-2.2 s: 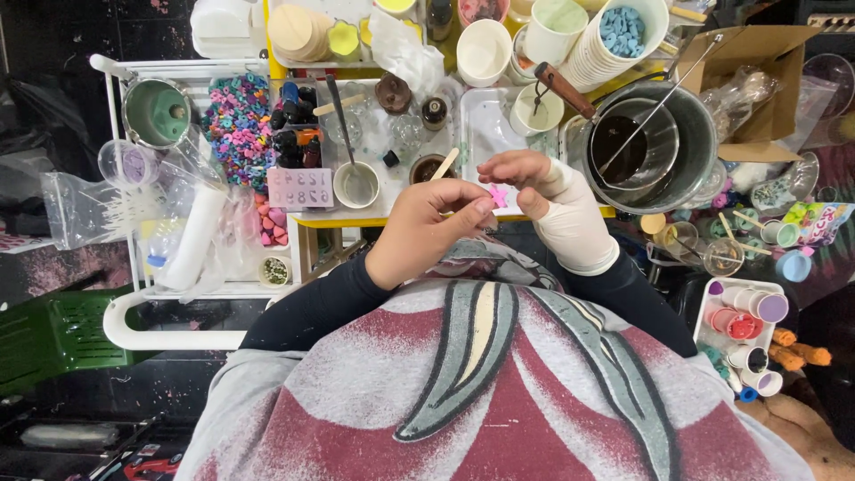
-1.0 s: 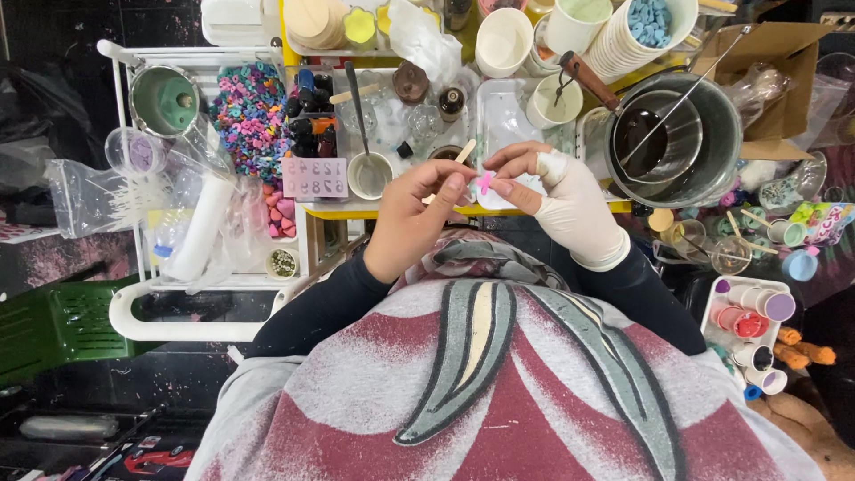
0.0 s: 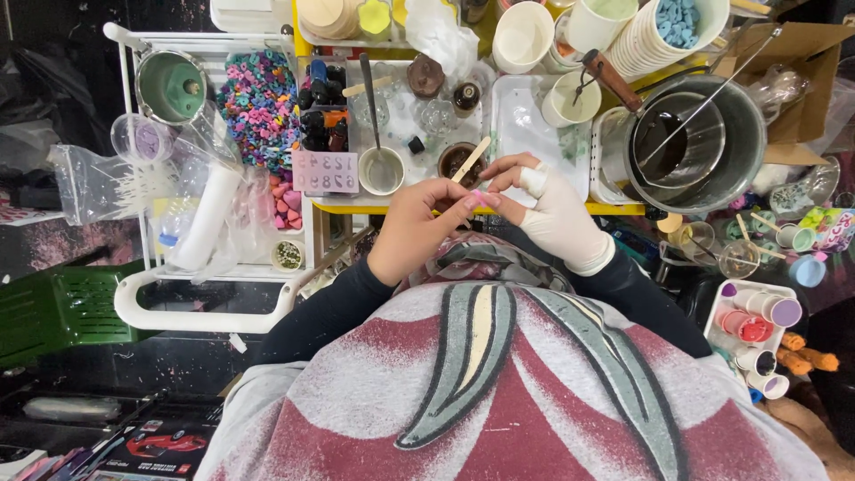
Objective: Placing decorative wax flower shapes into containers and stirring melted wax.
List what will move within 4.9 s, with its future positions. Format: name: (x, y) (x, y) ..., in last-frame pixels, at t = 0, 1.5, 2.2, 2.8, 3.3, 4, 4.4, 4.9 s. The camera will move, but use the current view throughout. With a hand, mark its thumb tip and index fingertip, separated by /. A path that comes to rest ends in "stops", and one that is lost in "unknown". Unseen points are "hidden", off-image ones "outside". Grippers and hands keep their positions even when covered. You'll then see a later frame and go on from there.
pink wax letter t: (478, 195) (476, 145) (495, 136) (584, 168) (576, 178) (498, 173) (461, 178) (455, 187)
wooden craft stick: (468, 163) (456, 178) (457, 171) (508, 116) (545, 114) (527, 110) stops
left hand: (471, 202)/(471, 201) (447, 201)/(429, 196) (438, 193)/(425, 191) (479, 106)/(482, 108) (531, 78)/(528, 82) (493, 177)/(487, 173) (452, 181)/(446, 179) (449, 186)/(444, 182)
right hand: (489, 203)/(493, 195) (486, 147)/(479, 145) (509, 134)/(505, 134) (594, 172)/(592, 170) (589, 182)/(584, 185) (510, 176)/(508, 176) (468, 200)/(468, 155) (451, 194)/(452, 175)

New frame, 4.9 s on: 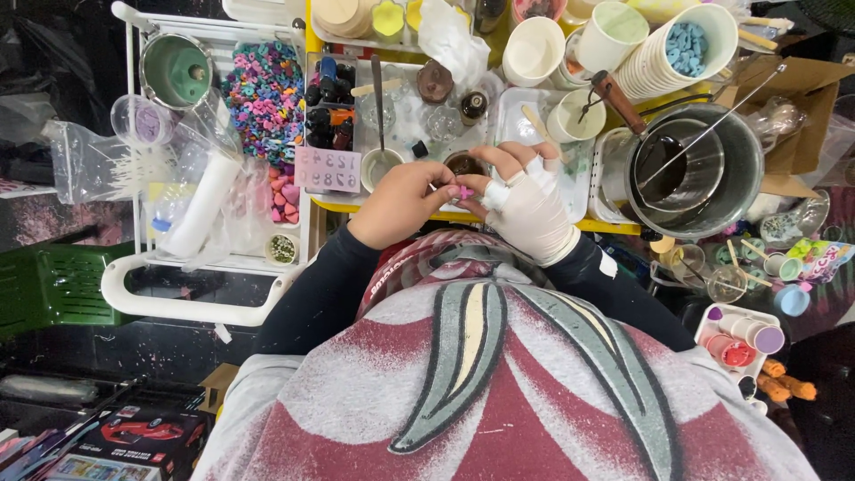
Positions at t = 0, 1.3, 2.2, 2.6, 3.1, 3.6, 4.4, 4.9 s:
pink wax letter t: (464, 192) (459, 163) (465, 170) (481, 151) (495, 143) (494, 167) (461, 184) (452, 172)
left hand: (458, 191)/(452, 186) (453, 156)/(449, 153) (458, 163)/(457, 158) (470, 155)/(465, 133) (488, 203)/(455, 145) (448, 178)/(475, 149) (456, 178)/(452, 174) (446, 179)/(441, 175)
right hand: (459, 199)/(462, 180) (502, 173)/(503, 169) (473, 172)/(479, 162) (488, 160)/(493, 152) (504, 149)/(510, 144) (506, 172)/(510, 164) (468, 185)/(471, 169) (453, 169)/(452, 158)

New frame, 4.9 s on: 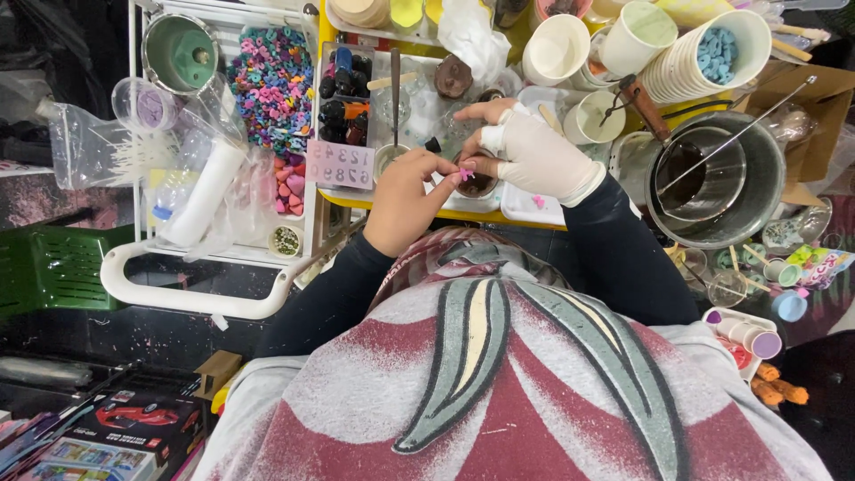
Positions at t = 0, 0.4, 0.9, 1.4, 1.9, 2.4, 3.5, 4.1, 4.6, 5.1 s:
left hand: (460, 180)/(455, 175) (461, 180)/(455, 176) (462, 174)/(457, 164) (444, 172)/(439, 152) (445, 175)/(439, 155) (447, 174)/(441, 154) (448, 177)/(442, 158) (447, 173)/(441, 157) (459, 164)/(457, 155) (455, 164)/(454, 154)
right hand: (468, 171)/(467, 159) (465, 178)/(473, 168) (471, 172)/(475, 162) (466, 171)/(465, 163) (468, 176)/(467, 169) (471, 180)/(471, 169) (475, 176)/(473, 168) (477, 164)/(480, 145) (562, 195)/(562, 179) (554, 173)/(558, 163)

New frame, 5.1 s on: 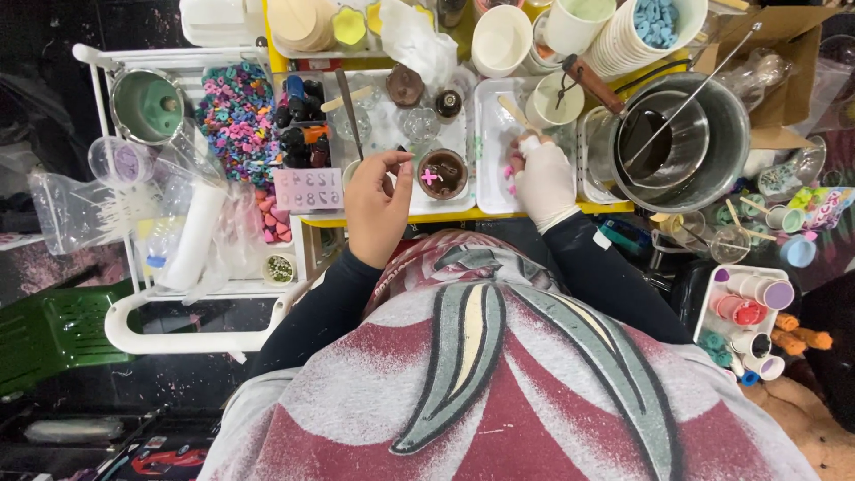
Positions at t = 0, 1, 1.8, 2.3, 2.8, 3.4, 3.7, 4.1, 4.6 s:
pink wax letter o: (508, 166) (505, 176) (447, 195) (451, 215) (449, 197) (432, 186) (445, 187) (441, 193) (430, 188)
left hand: (408, 167)/(406, 157) (414, 172)/(412, 162) (451, 210)/(444, 200) (450, 225)/(444, 218) (421, 201)/(422, 191) (399, 190)/(402, 180) (411, 196)/(412, 188) (440, 203)/(440, 197) (391, 193)/(396, 188)
right hand: (517, 158)/(519, 148) (511, 175)/(499, 159) (463, 195)/(467, 181) (458, 220)/(463, 206) (457, 202)/(459, 195) (435, 192)/(440, 182) (454, 187)/(457, 179) (450, 198)/(452, 189) (435, 194)/(440, 188)

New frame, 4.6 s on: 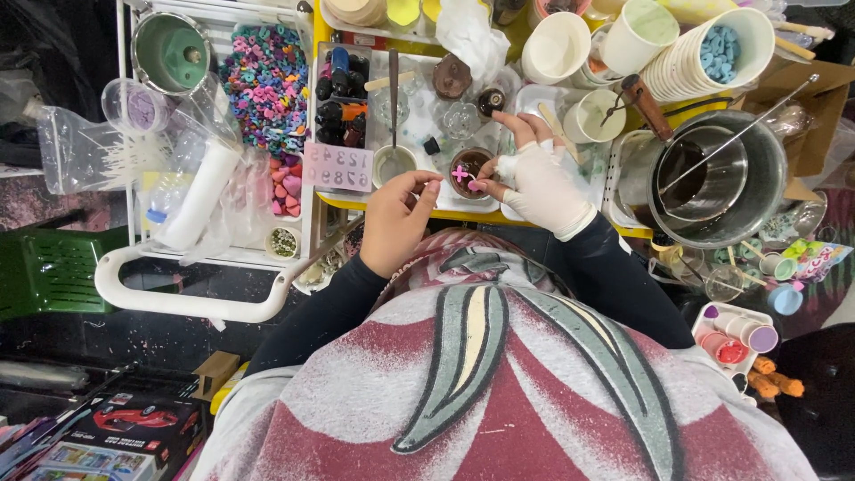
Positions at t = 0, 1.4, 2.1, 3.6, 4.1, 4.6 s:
pink wax letter n: (538, 188) (538, 188) (538, 188) (489, 181) stops
right hand: (476, 193)/(481, 187) (481, 188)/(487, 169) (538, 199)/(551, 180) (508, 174)/(497, 170) (500, 171)/(493, 166) (493, 176)/(497, 161)

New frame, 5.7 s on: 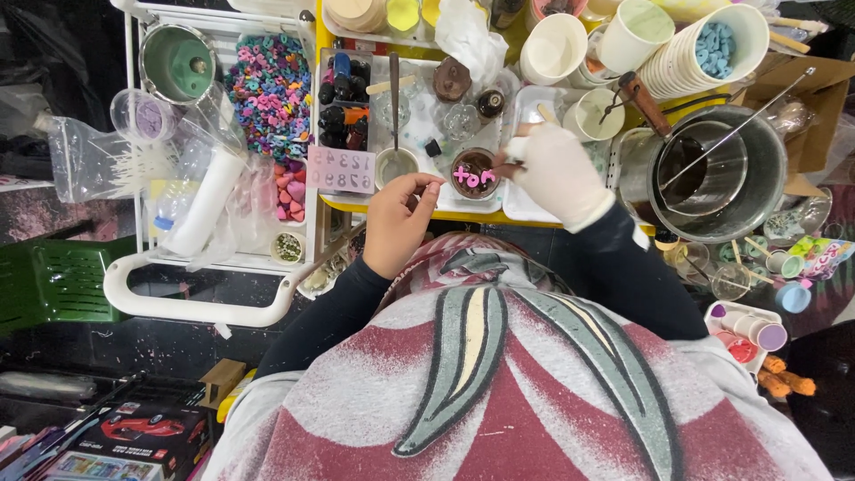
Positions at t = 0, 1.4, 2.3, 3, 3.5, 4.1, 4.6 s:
small rounded pink wax letter: hidden (542, 193) (493, 204) (480, 197) (485, 205) (487, 196) (495, 199)
left hand: (436, 187)/(438, 183) (454, 192)/(457, 189) (496, 218)/(491, 211) (477, 206)/(475, 199) (474, 205)/(487, 210) (474, 205)/(479, 205) (481, 211)/(485, 211)
right hand: (496, 176)/(501, 168) (544, 199)/(541, 182) (505, 212)/(499, 202) (501, 176)/(502, 174) (497, 198)/(493, 199) (516, 204)/(492, 197) (497, 210)/(491, 200)

